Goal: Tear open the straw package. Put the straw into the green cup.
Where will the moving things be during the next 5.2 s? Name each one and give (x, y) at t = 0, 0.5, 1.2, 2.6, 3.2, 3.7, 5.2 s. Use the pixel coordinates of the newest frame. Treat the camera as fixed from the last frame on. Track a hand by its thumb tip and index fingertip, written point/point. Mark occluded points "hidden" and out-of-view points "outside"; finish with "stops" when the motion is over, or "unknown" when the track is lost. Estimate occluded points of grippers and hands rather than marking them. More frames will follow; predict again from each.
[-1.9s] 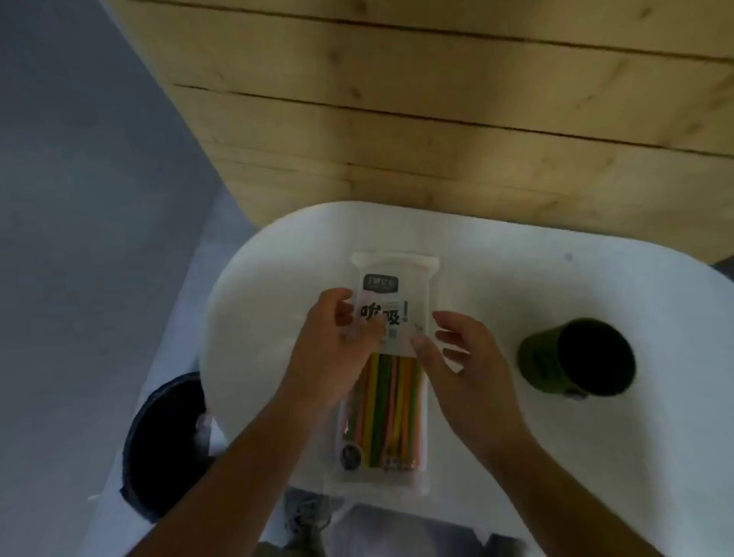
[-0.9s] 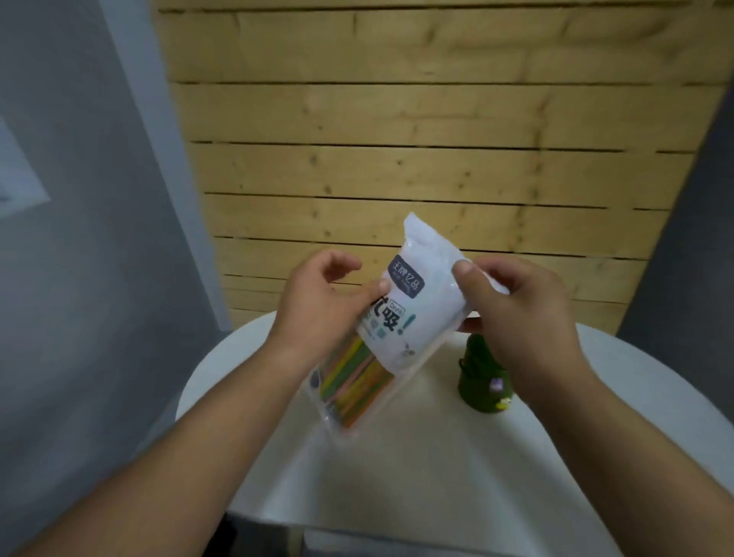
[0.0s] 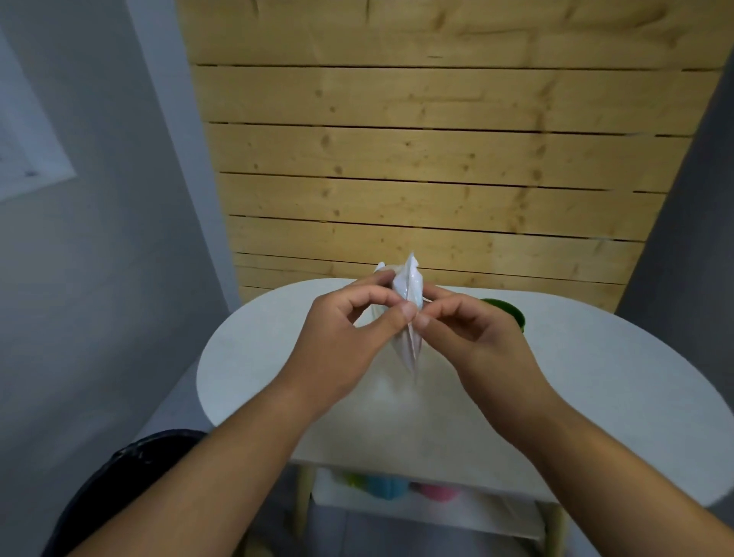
plastic package of colorful straws: (406, 310) (409, 314) (409, 305) (353, 265) (326, 288) (324, 292) (334, 304)
bunch of green, pink and orange straws: hidden hidden hidden hidden (458, 302) (465, 290) (631, 295)
left hand: (413, 309)/(416, 309) (409, 305)/(417, 312) (409, 312)/(407, 319) (407, 287)/(411, 277) (373, 286)/(377, 276) (367, 284)/(365, 273) (386, 293)/(375, 289)
right hand: (414, 319)/(412, 325) (417, 313)/(413, 331) (436, 302)/(426, 267) (481, 300)/(455, 306) (464, 302)/(458, 305) (463, 293)/(459, 293) (645, 274)/(613, 290)

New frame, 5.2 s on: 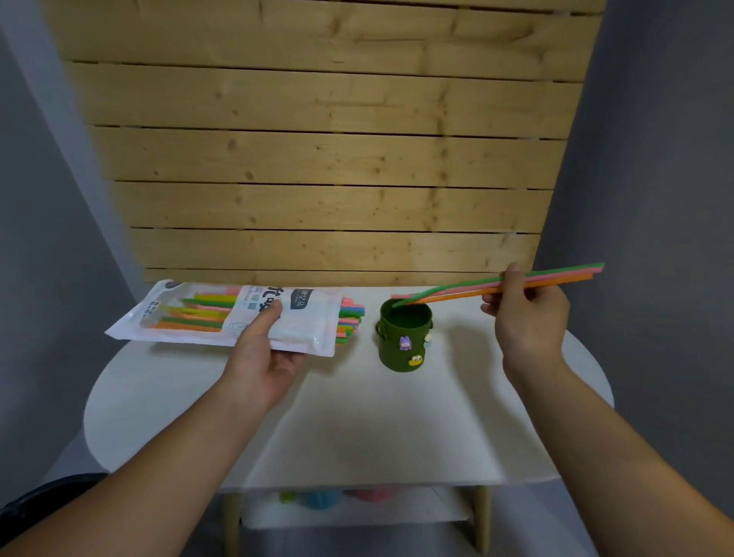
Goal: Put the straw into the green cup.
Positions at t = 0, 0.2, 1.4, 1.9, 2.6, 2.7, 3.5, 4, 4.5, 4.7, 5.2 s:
plastic package of colorful straws: (235, 317) (250, 312) (234, 301) (232, 306) (221, 313) (213, 313) (212, 316) (186, 325) (185, 326) (199, 325) (215, 323)
bunch of green, pink and orange straws: (499, 285) (479, 287) (444, 285) stops
bunch of pink, blue, red and green straws: hidden hidden (369, 315) (370, 311) (363, 304) (362, 301) (369, 292) (405, 289) (509, 284) (507, 289) (459, 294)
left hand: (291, 301)/(282, 297) (305, 304)/(300, 295) (291, 296)/(285, 281) (289, 295)/(283, 285) (278, 290)/(272, 286) (274, 289)/(266, 285) (265, 289)/(260, 287) (249, 295)/(240, 298) (252, 297)/(241, 300) (263, 298)/(253, 299) (280, 303)/(270, 300)
right hand: (520, 264)/(499, 280) (488, 262)/(476, 286) (382, 315)/(381, 315) (384, 306)/(384, 305) (388, 296)/(388, 296) (397, 292)/(395, 292) (394, 271)/(382, 287) (446, 268)/(432, 281) (553, 260)/(537, 278) (546, 264)/(531, 284) (468, 270)/(464, 284)

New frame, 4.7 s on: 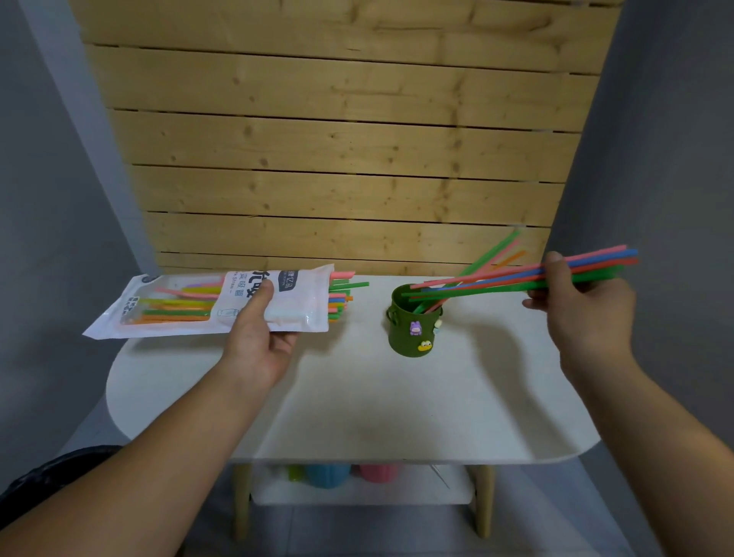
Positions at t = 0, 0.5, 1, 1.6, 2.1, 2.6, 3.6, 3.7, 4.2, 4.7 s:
plastic package of colorful straws: (218, 303) (233, 301) (246, 299) (260, 291) (238, 292) (248, 293) (247, 295) (247, 295) (231, 297) (234, 304)
bunch of pink, blue, red and green straws: (520, 273) (471, 278) (458, 271) (458, 264) stops
bunch of thick pink and thin green straws: hidden hidden hidden (386, 303) (384, 292) (391, 299) (393, 299) (393, 298) (387, 282) (395, 272)
left hand: (280, 279)/(269, 281) (296, 284)/(285, 281) (307, 288)/(298, 283) (319, 287)/(312, 276) (298, 280)/(293, 272) (309, 285)/(301, 274) (306, 284)/(297, 275) (305, 284)/(296, 275) (287, 277)/(281, 273) (282, 282)/(279, 280)
right hand: (558, 251)/(543, 270) (480, 257)/(476, 271) (452, 270)/(466, 270) (390, 298)/(391, 299) (415, 297)/(410, 294) (390, 301)/(395, 294) (397, 300)/(399, 294) (404, 302)/(401, 297) (393, 287)/(383, 309) (416, 256)/(403, 265)

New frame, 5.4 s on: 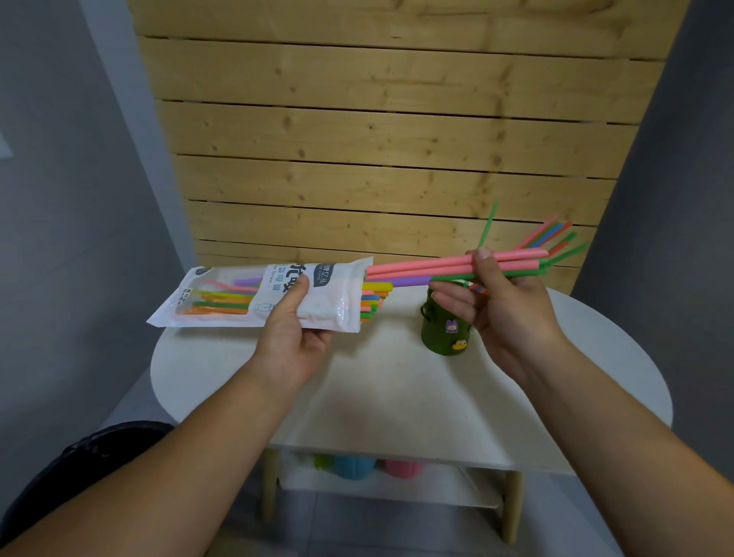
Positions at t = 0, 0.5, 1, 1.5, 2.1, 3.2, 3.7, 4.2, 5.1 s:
plastic package of colorful straws: (266, 296) (253, 296) (243, 296) (267, 297) (274, 295) (274, 291) (275, 291) (278, 291) (264, 297)
bunch of thick pink and thin green straws: (455, 265) (509, 259) (558, 264) (568, 274) (509, 273) stops
pair of thick purple and yellow straws: (388, 283) (375, 279) (371, 277) (405, 295) (415, 300) (427, 300) (422, 301) (424, 302) (543, 290)
left hand: (315, 275)/(311, 274) (309, 281)/(301, 277) (304, 278)/(294, 277) (332, 287)/(323, 281) (338, 287)/(330, 280) (339, 282)/(328, 275) (337, 281)/(327, 272) (339, 280)/(330, 272) (327, 283)/(313, 280)
right hand: (477, 249)/(464, 260) (535, 240)/(519, 249) (593, 245)/(572, 255) (591, 251)/(567, 265) (494, 271)/(497, 278) (441, 295)/(444, 291) (457, 301)/(444, 284) (427, 284)/(418, 304) (547, 273)/(539, 274)

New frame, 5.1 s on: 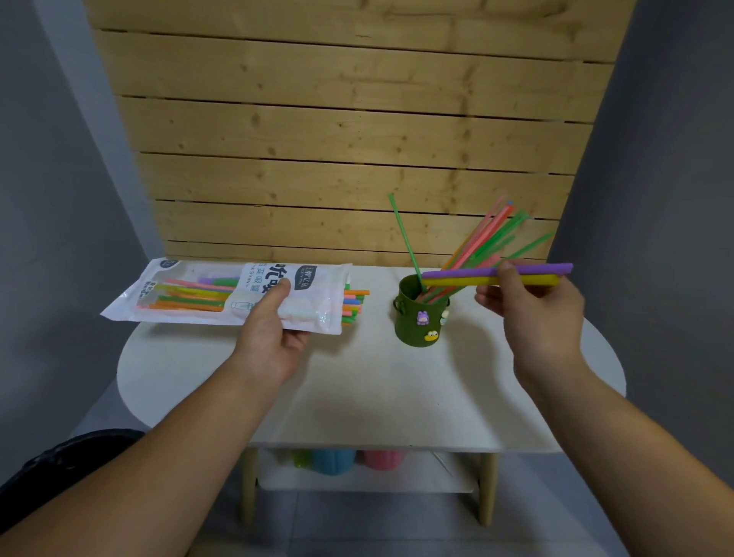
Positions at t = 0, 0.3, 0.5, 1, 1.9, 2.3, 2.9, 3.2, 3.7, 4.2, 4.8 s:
plastic package of colorful straws: (234, 295) (248, 294) (249, 292) (251, 288) (245, 290) (238, 294) (243, 296) (230, 297) (216, 300) (210, 305) (226, 304)
pair of thick purple and yellow straws: (495, 276) (473, 279) (458, 276) (461, 271) stops
bunch of yellow, orange and green straws: hidden hidden hidden (371, 304) (381, 296) (382, 292) (388, 284) (396, 279) (425, 275) (477, 273) (518, 270)
bunch of green straws and a thin pink straw: hidden hidden hidden hidden hidden hidden hidden hidden hidden (337, 286) (353, 299)
left hand: (299, 279)/(285, 277) (311, 283)/(300, 277) (310, 281)/(300, 275) (312, 278)/(300, 270) (305, 277)/(296, 272) (299, 277)/(289, 271) (302, 278)/(291, 274) (288, 277)/(280, 275) (278, 279)/(266, 280) (277, 284)/(265, 283) (294, 285)/(280, 285)
right hand: (506, 263)/(500, 264) (478, 270)/(473, 277) (455, 272)/(454, 283) (422, 302)/(440, 332) (405, 299)/(406, 293) (407, 294)/(406, 290) (395, 274)/(391, 278) (419, 266)/(413, 276) (463, 260)/(458, 264) (523, 260)/(519, 266) (565, 255)/(560, 265)

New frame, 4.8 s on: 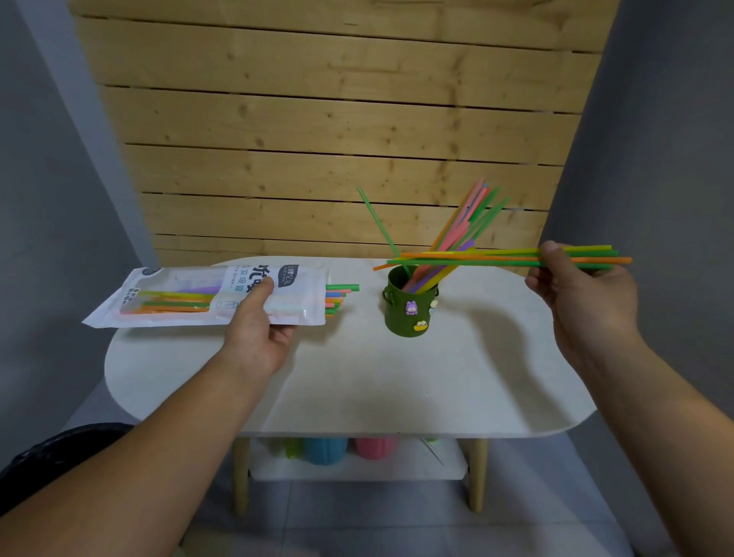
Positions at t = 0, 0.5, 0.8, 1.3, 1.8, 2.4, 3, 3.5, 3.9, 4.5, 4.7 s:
plastic package of colorful straws: (213, 295) (250, 295) (264, 296) (261, 294) (248, 292) (247, 291) (250, 282) (243, 284) (235, 281) (214, 291) (204, 295)
bunch of yellow, orange and green straws: (502, 257) (535, 259) (545, 265) (493, 258) (459, 247) (454, 247) (463, 239) stops
bunch of green straws and a thin pink straw: (342, 289) (376, 301) (390, 307) (386, 309) (374, 304) (373, 305) (378, 295) (380, 285) (380, 274) (412, 267) (442, 260)
left hand: (282, 276)/(268, 276) (317, 281)/(303, 278) (331, 286)/(316, 281) (326, 283)/(313, 279) (313, 282)/(302, 276) (310, 281)/(300, 275) (312, 273)/(306, 262) (304, 270)/(297, 262) (294, 263)/(286, 256) (277, 270)/(268, 266) (271, 271)/(262, 269)
right hand: (549, 242)/(544, 253) (579, 242)/(575, 250) (578, 242)/(572, 250) (502, 233)/(501, 251) (466, 225)/(477, 233) (457, 222)/(459, 232) (388, 285)/(390, 297) (401, 289)/(401, 281) (380, 283)/(378, 296) (429, 248)/(413, 263) (463, 243)/(447, 251)

